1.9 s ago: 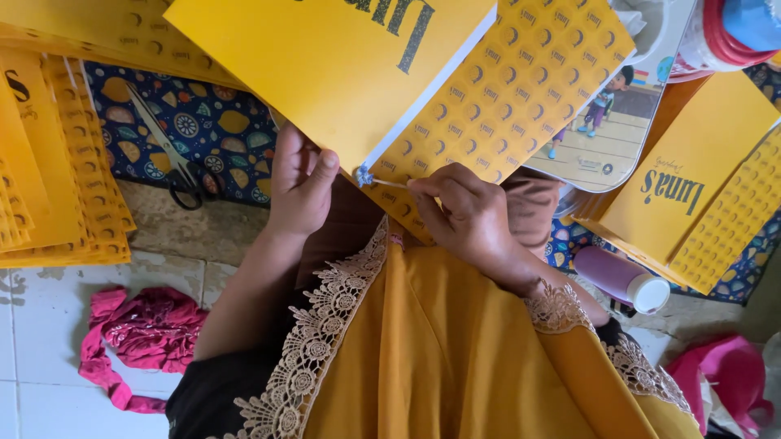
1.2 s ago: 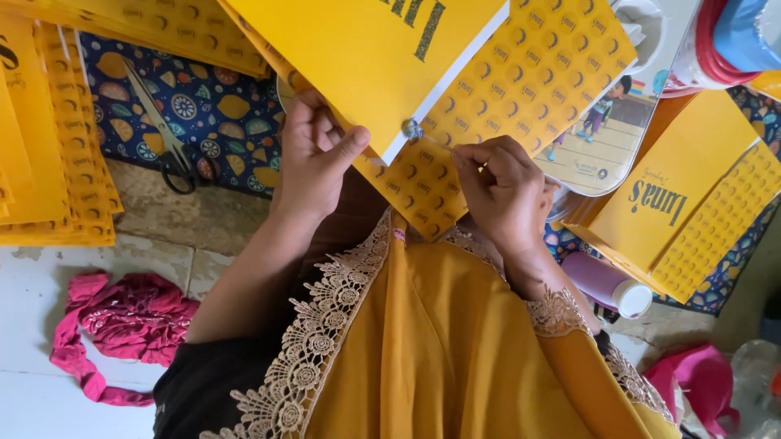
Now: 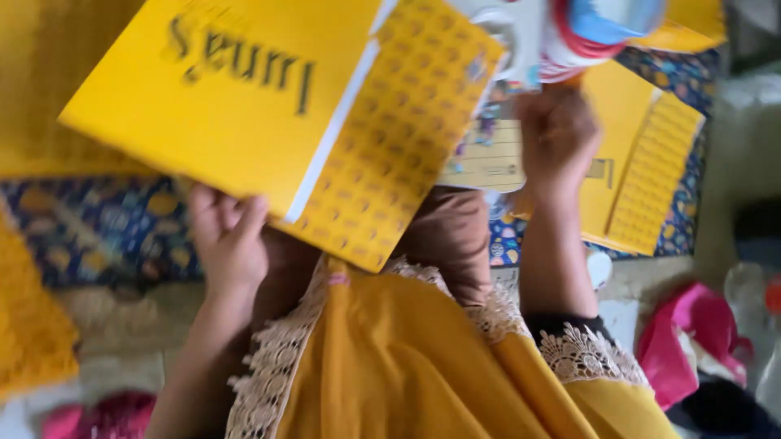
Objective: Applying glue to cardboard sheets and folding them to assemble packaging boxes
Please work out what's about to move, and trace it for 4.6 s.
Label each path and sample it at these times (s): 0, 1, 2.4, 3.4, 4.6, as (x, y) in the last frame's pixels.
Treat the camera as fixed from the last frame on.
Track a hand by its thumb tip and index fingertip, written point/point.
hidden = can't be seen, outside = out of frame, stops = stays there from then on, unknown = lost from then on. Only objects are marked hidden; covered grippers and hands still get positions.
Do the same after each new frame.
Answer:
yellow Luna's cardboard box sheet: (287, 104) (284, 86) (313, 110) (306, 122) (312, 115)
glue applicator stick with blue tip: hidden (632, 7) (355, 191) (312, 242) (333, 189)
left hand: (257, 200)/(223, 183) (237, 217)/(203, 180) (264, 199)/(231, 176) (262, 201)/(229, 170) (254, 204)/(222, 164)
right hand: (532, 103)/(519, 108) (658, 19)/(651, 12) (382, 187)/(382, 189) (340, 233)/(332, 232) (362, 187)/(358, 183)

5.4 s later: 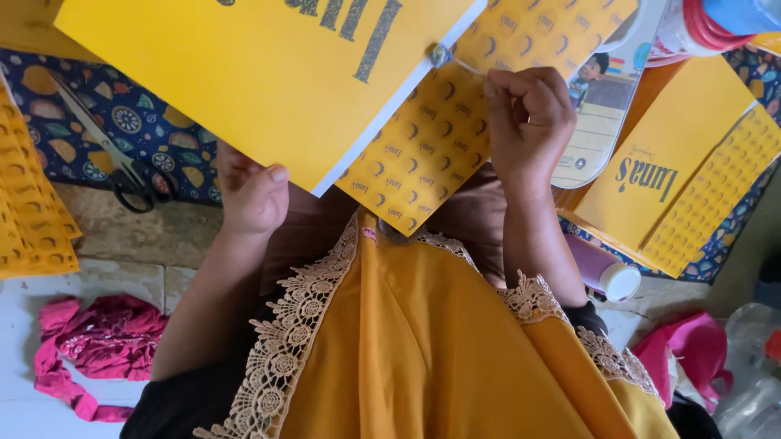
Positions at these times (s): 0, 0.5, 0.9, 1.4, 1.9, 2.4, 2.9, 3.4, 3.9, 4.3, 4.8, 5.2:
yellow Luna's cardboard box sheet: (366, 63) (359, 58) (368, 57) (389, 50) (380, 45) (349, 40) (352, 27) (371, 55) (302, 90) stops
glue applicator stick with blue tip: (463, 65) (548, 12) (474, 66) (349, 219) (359, 188) (668, 91) hidden hidden hidden hidden hidden hidden
left hand: (281, 168)/(245, 111) (284, 170)/(247, 112) (288, 165)/(256, 108) (302, 154)/(270, 105) (303, 143)/(254, 84) (266, 158)/(235, 101) (251, 149)/(249, 104) (256, 111)/(235, 69) (208, 169)/(197, 127) (235, 199)/(244, 161) (244, 204)/(246, 186) (225, 208)/(241, 174)
right hand: (493, 81)/(492, 76) (565, 37)/(564, 30) (501, 86)/(499, 90) (383, 210)/(378, 211) (387, 186)/(396, 201) (676, 125)/(675, 123) (558, 192)/(558, 187) (618, 148)/(623, 141) (306, 203)/(300, 175) (341, 207)/(355, 201) (339, 190)/(350, 186) (339, 164)/(348, 169)

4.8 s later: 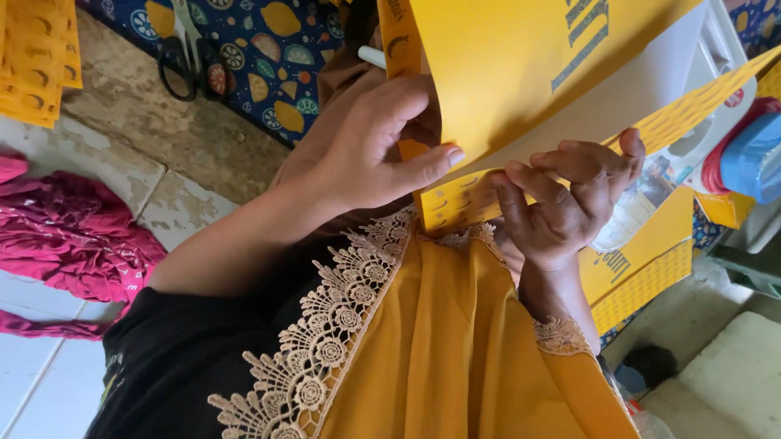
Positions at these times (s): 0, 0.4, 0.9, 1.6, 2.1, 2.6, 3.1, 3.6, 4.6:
yellow Luna's cardboard box sheet: (561, 73) (560, 73) (566, 60) (575, 51) (577, 46) (574, 45) (573, 44) (562, 48) (566, 52)
left hand: (460, 150)/(452, 132) (442, 146)/(449, 118) (445, 69)/outside (452, 92)/outside (450, 87)/outside (447, 113)/outside (457, 91)/outside (437, 103)/outside (431, 104)/outside
right hand: (502, 174)/(513, 175) (505, 149)/(517, 159) (495, 97)/(508, 100) (503, 78)/(516, 69) (502, 75)/(513, 66) (500, 77)/(511, 68) (572, 93)/(597, 73) (560, 106)/(586, 80) (558, 105)/(583, 80)

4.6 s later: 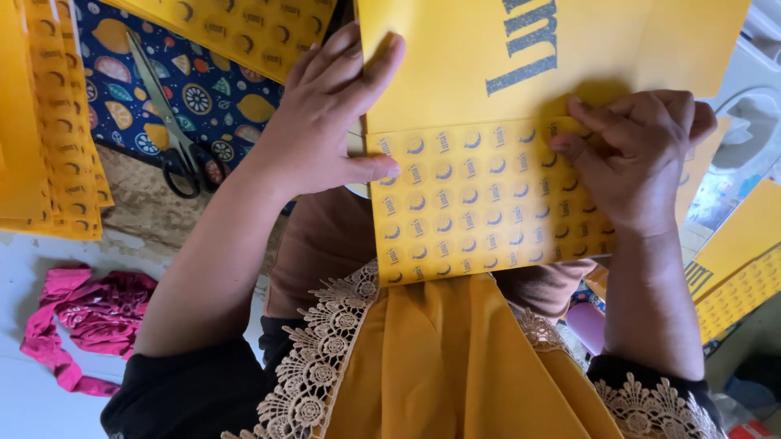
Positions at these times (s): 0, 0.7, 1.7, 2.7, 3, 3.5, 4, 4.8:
left hand: (395, 170)/(393, 43) (390, 162)/(376, 21) (390, 154)/(375, 29) (391, 136)/(480, 135) (378, 143)/(491, 126) (379, 158)/(507, 128) (391, 155)/(521, 126) (413, 140)/(526, 123)
right hand: (551, 135)/(576, 104) (553, 139)/(571, 102) (547, 136)/(567, 107) (542, 145)/(562, 114) (543, 149)/(559, 116) (548, 146)/(559, 117) (578, 145)/(608, 113) (580, 139)/(608, 117)

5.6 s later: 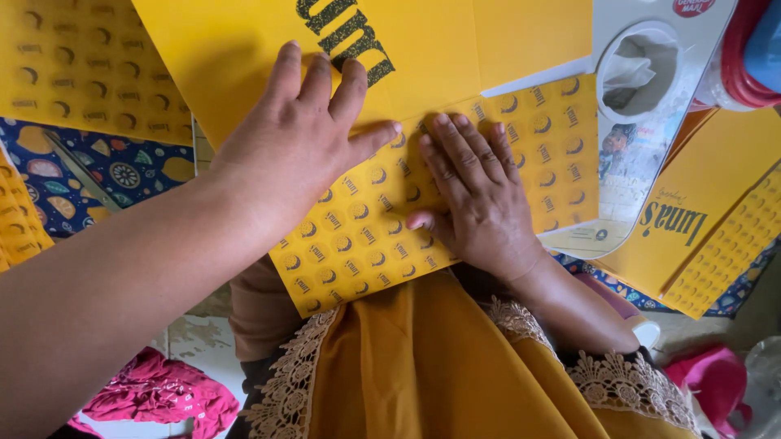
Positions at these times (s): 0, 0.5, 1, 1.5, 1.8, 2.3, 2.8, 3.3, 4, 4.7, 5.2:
yellow Luna's cardboard box sheet: (390, 83) (383, 76) (388, 77) (386, 74) (385, 71) (389, 69) (389, 71) (391, 69) (383, 82) (367, 82) (361, 87)
left hand: (305, 175)/(396, 116) (290, 174)/(394, 111) (289, 175)/(393, 108) (297, 164)/(391, 103) (307, 160)/(388, 103) (290, 163)/(393, 101) (303, 165)/(393, 103) (299, 159)/(396, 103) (263, 177)/(285, 113) (273, 176)/(189, 92) (200, 18)/(154, 24)
right hand: (407, 223)/(423, 139) (447, 123)/(446, 59) (447, 110)/(451, 62) (447, 105)/(452, 61) (449, 122)/(449, 58) (445, 118)/(452, 62) (422, 129)/(434, 57) (412, 111)/(429, 42) (393, 124)/(368, 121) (374, 152)/(321, 133) (263, 283)/(249, 197)

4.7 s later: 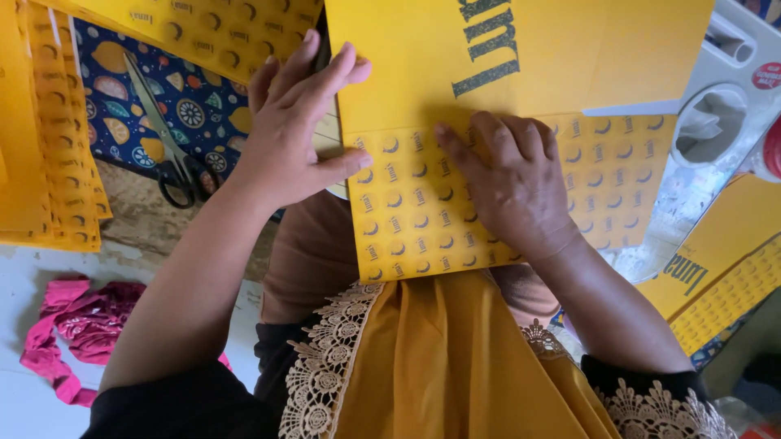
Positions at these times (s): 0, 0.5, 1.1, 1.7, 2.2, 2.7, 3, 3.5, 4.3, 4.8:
yellow Luna's cardboard box sheet: (503, 88) (507, 91) (511, 89) (512, 90) (508, 97) (500, 99) (494, 99) (484, 95) (499, 104) (493, 102)
crumpled white tissue: (699, 123) (699, 123) (699, 123) (699, 123) (699, 123) (699, 123) (699, 123) (699, 131) (549, 150) (523, 131)
left hand: (370, 155)/(344, 57) outside unknown
right hand: (480, 153)/(439, 124) (346, 254)/(352, 169) (350, 249)/(354, 169) (352, 238)/(351, 169) (347, 242)/(355, 178) (447, 193)/(442, 160) (559, 173)/(563, 140) (676, 139)/(698, 114) (540, 136)/(542, 136) (531, 125)/(523, 129)

